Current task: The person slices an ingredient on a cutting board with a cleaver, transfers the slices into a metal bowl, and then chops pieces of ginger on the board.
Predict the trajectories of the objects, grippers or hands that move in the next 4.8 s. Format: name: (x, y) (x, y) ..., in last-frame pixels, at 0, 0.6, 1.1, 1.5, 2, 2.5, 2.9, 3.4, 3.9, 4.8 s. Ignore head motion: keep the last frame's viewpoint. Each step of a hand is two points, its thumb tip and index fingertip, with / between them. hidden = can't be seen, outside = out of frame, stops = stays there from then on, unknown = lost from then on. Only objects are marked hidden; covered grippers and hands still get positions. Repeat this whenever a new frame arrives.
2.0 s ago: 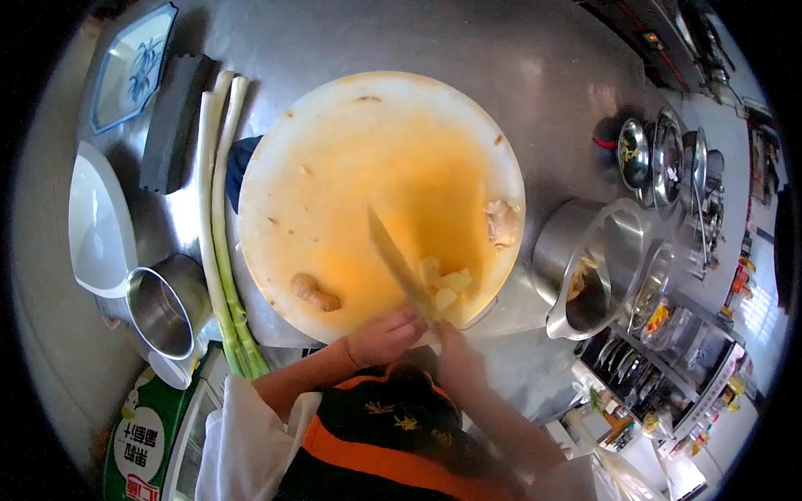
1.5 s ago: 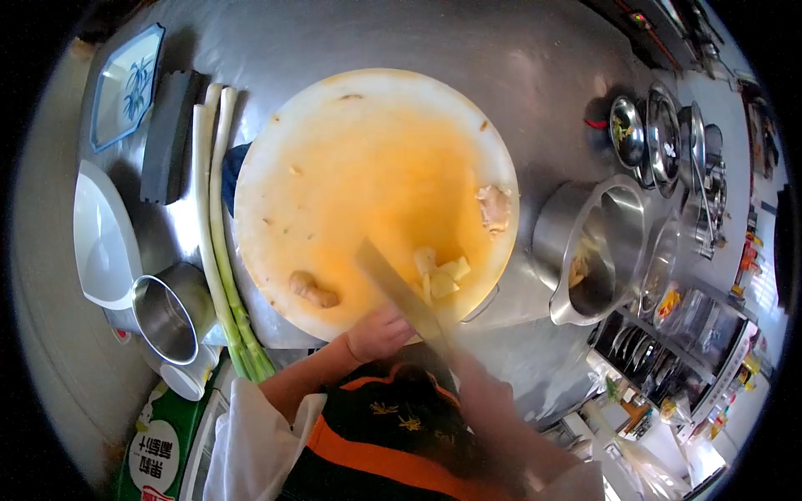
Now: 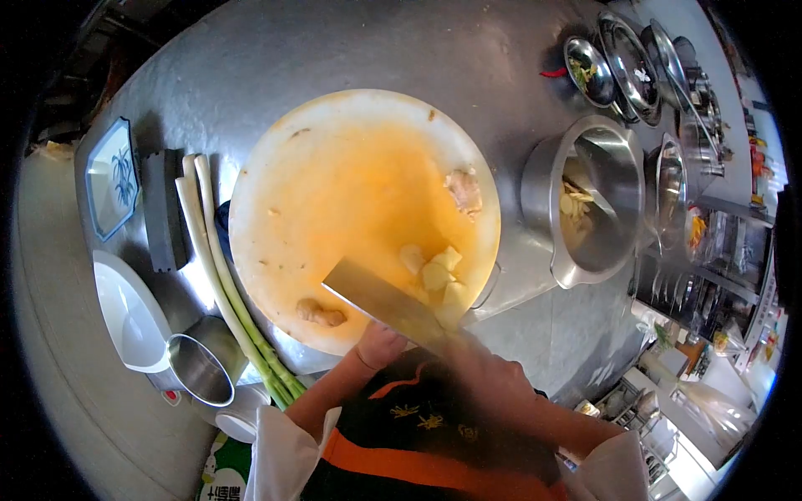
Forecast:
steel cleaver: (392, 308) (372, 265) (393, 309) (376, 289) (387, 291) (387, 308) (353, 280) (387, 312) (378, 297) (384, 306)
right hand: (470, 372)/(454, 342) (441, 332)/(425, 301) (472, 377)/(457, 345) (454, 356)/(436, 326) (461, 360)/(452, 330) (464, 377)/(446, 346) (426, 337)/(408, 310) (468, 379)/(452, 350) (450, 358)/(435, 333) (460, 374)/(446, 344)

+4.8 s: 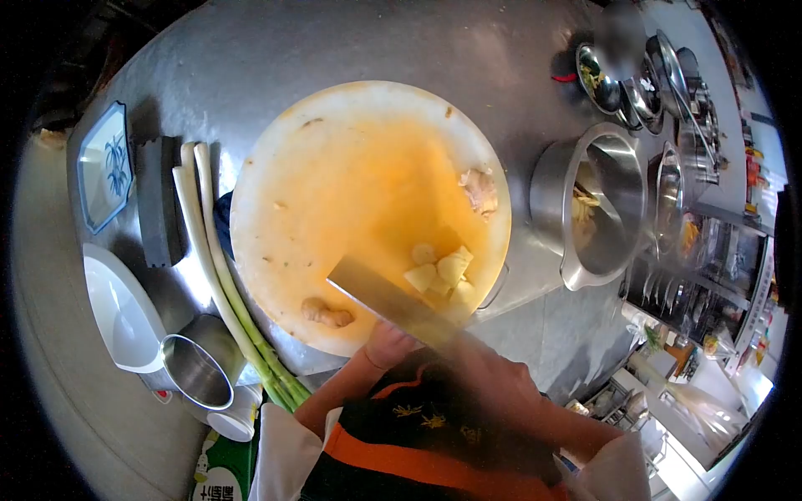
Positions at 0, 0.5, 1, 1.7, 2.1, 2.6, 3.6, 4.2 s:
steel cleaver: (396, 307) (376, 287) (393, 294) (386, 306) (373, 291) (393, 286) (397, 289) (359, 293)
right hand: (473, 375)/(460, 345) (449, 349)/(436, 321) (471, 365)/(458, 337) (462, 375)/(449, 344) (449, 356)/(434, 326) (468, 356)/(456, 326) (467, 364)/(461, 334) (438, 347)/(425, 321)

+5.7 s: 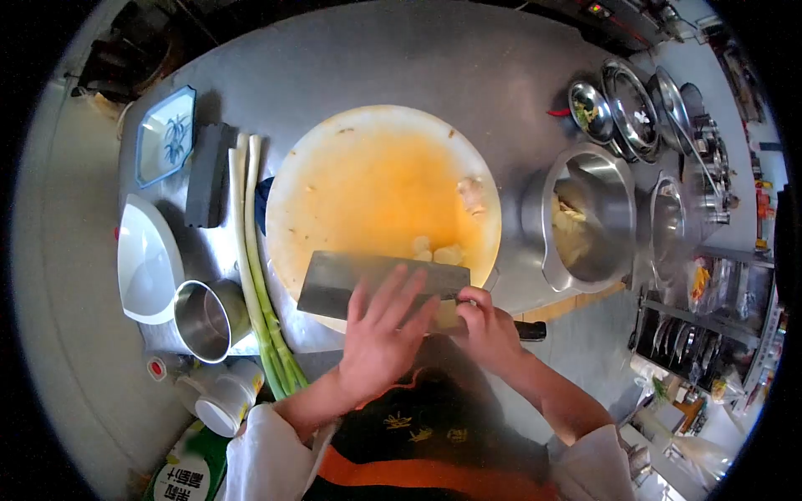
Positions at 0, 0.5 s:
steel cleaver: (399, 288) (447, 331)
pile of pale yellow slices: (439, 256) (444, 271)
left hand: (419, 331)/(435, 305) (460, 328)/(469, 300)
right hand: (458, 329)/(457, 302) (487, 344)/(485, 324)

